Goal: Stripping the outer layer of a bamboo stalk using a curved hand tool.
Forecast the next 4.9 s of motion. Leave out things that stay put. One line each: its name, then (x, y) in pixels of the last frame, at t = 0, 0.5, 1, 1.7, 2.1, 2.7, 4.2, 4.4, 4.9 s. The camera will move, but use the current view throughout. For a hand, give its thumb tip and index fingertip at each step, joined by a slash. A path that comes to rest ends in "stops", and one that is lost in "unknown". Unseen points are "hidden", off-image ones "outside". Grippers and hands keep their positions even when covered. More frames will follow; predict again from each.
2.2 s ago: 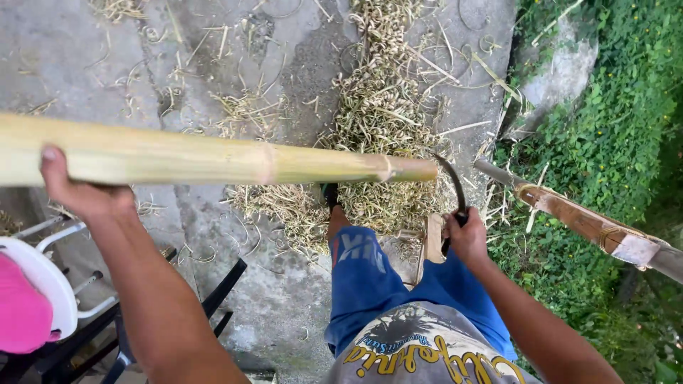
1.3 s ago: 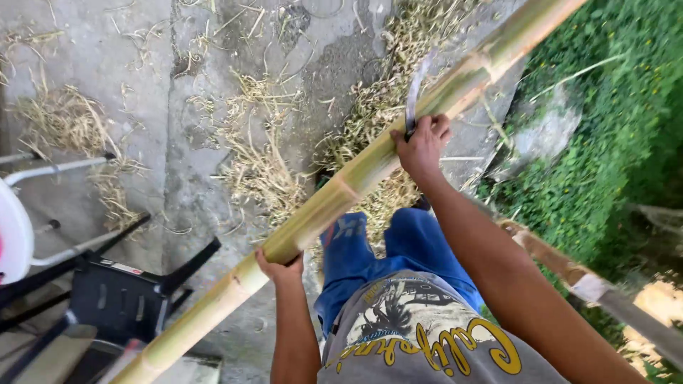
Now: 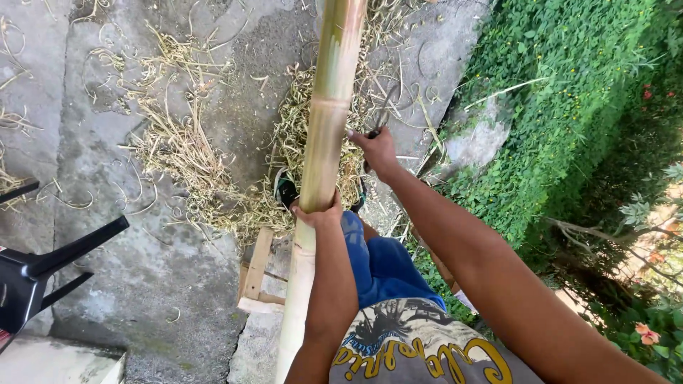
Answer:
bamboo pole: (322, 155) (334, 181) (335, 185) (340, 176) (338, 160) (350, 154) (401, 11) outside (395, 9)
curved knife with black handle: (380, 119) (378, 117) (373, 118) (385, 103) (433, 149) (480, 194) (472, 102) (478, 65) (438, 82)
left hand: (292, 206)/(304, 196) (307, 203)/(321, 196) (308, 199)/(324, 192) (315, 181)/(333, 179) (313, 169)/(348, 170) (323, 240)/(323, 249) (401, 73)/(364, 48) (403, 58)/(368, 35) (394, 68)/(359, 48)
right hand: (350, 134)/(369, 137) (352, 127)/(371, 131) (350, 126)/(368, 127) (366, 113)/(383, 115) (424, 158)/(441, 160) (460, 204)/(482, 206) (462, 111)/(471, 116) (468, 78)/(472, 88) (433, 89)/(431, 97)

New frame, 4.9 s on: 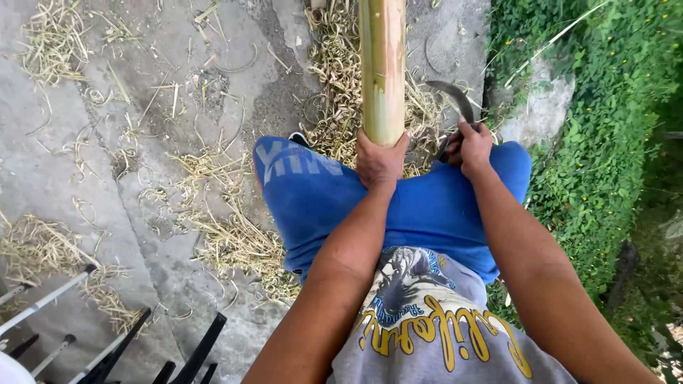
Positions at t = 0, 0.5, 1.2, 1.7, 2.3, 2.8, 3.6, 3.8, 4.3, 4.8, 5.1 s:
bamboo pole: (383, 69) (384, 65) (385, 58) (385, 58) (385, 18) (381, 31) (380, 60) stops
curved knife with black handle: (465, 110) (455, 120) (451, 143) (447, 135) (437, 134) (438, 132) (398, 35) outside outside outside outside
left hand: (408, 135)/(361, 128) (408, 136)/(359, 127) (401, 214)/(367, 183) (367, 209)/(351, 205) (404, 174)/(360, 143) (407, 165)/(357, 140) (366, 30)/(348, 6) outside outside outside outside
right hand: (462, 121)/(464, 128) (468, 137)/(446, 147) (459, 148)/(442, 162) (456, 139)/(438, 154) (447, 138)/(431, 152) (449, 140)/(434, 154) (421, 44)/(422, 66) outside/(420, 14) outside outside outside

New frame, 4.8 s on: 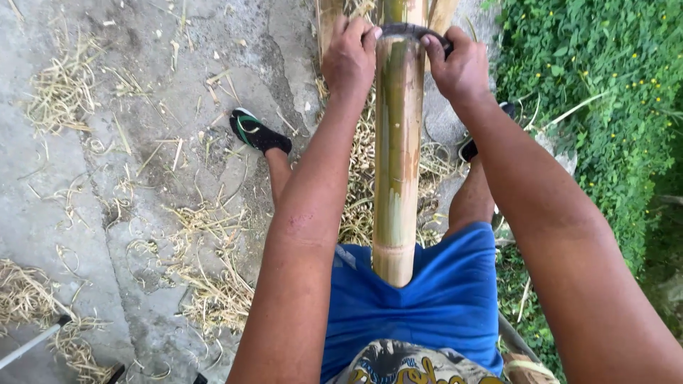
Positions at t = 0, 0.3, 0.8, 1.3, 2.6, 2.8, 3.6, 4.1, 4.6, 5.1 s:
curved knife with black handle: (414, 31) (413, 47) (419, 163) (417, 210) (424, 93) (424, 122) (413, 221) (413, 89) (406, 59) (410, 97)
left hand: (374, 32)/(366, 38) (374, 45)/(365, 49) (383, 158)/(374, 165) (381, 213)/(374, 216) (383, 87)/(380, 86) (381, 118)/(378, 117) (379, 222)/(373, 216) (391, 82)/(378, 66) (375, 46)/(372, 48) (374, 90)/(372, 81)
right hand: (423, 37)/(441, 52) (423, 55)/(441, 73) (429, 169)/(448, 176) (426, 216)/(443, 218) (434, 100)/(451, 113) (433, 130)/(452, 139) (423, 229)/(430, 234) (423, 94)/(438, 108) (422, 59)/(428, 55) (414, 104)/(435, 112)

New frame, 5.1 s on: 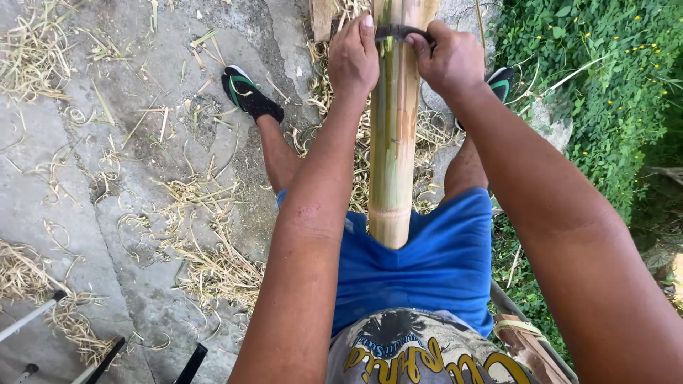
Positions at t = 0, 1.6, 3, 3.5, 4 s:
curved knife with black handle: (403, 32) hidden (406, 103) (403, 85) (400, 66)
left hand: (365, 25)/(363, 17) outside (379, 80)/(364, 66) (372, 3)/(358, 13) (371, 48)/(359, 34)
right hand: (408, 36)/(430, 46) outside (417, 109)/(432, 115) (417, 10)/(421, 8) (410, 74)/(428, 86)

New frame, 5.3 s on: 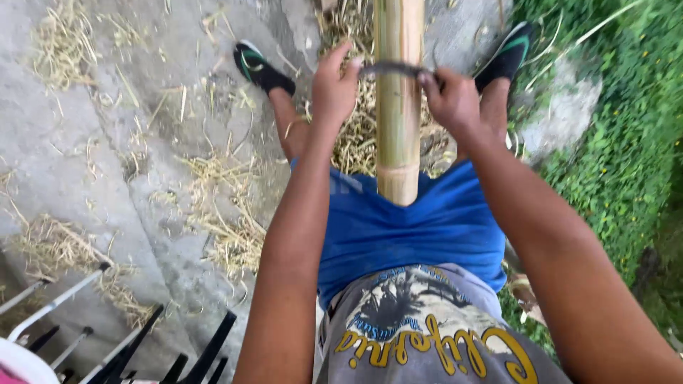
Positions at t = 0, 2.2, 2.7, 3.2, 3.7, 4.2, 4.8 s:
curved knife with black handle: (401, 68) outside (392, 15) (390, 60) (389, 103) (386, 89) (384, 73)
left hand: (354, 63)/(345, 47) outside/(363, 1) (362, 22)/(357, 29) unknown
right hand: (421, 76)/(433, 86) outside/(434, 12) (402, 17)/(428, 25) outside (394, 109)/(409, 107) outside (387, 79)/(404, 86)

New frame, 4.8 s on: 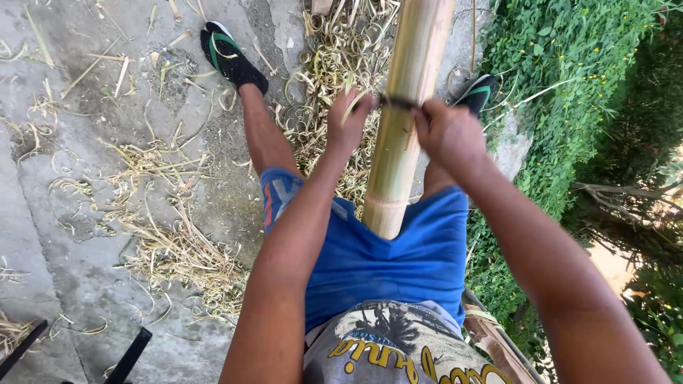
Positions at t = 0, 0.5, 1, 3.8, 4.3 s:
curved knife with black handle: (403, 103) (414, 99) hidden hidden (441, 31)
left hand: (374, 100)/(367, 109) (385, 93)/(376, 98) (371, 20)/(357, 25) unknown
right hand: (414, 112)/(427, 122) (432, 107)/(444, 117) unknown

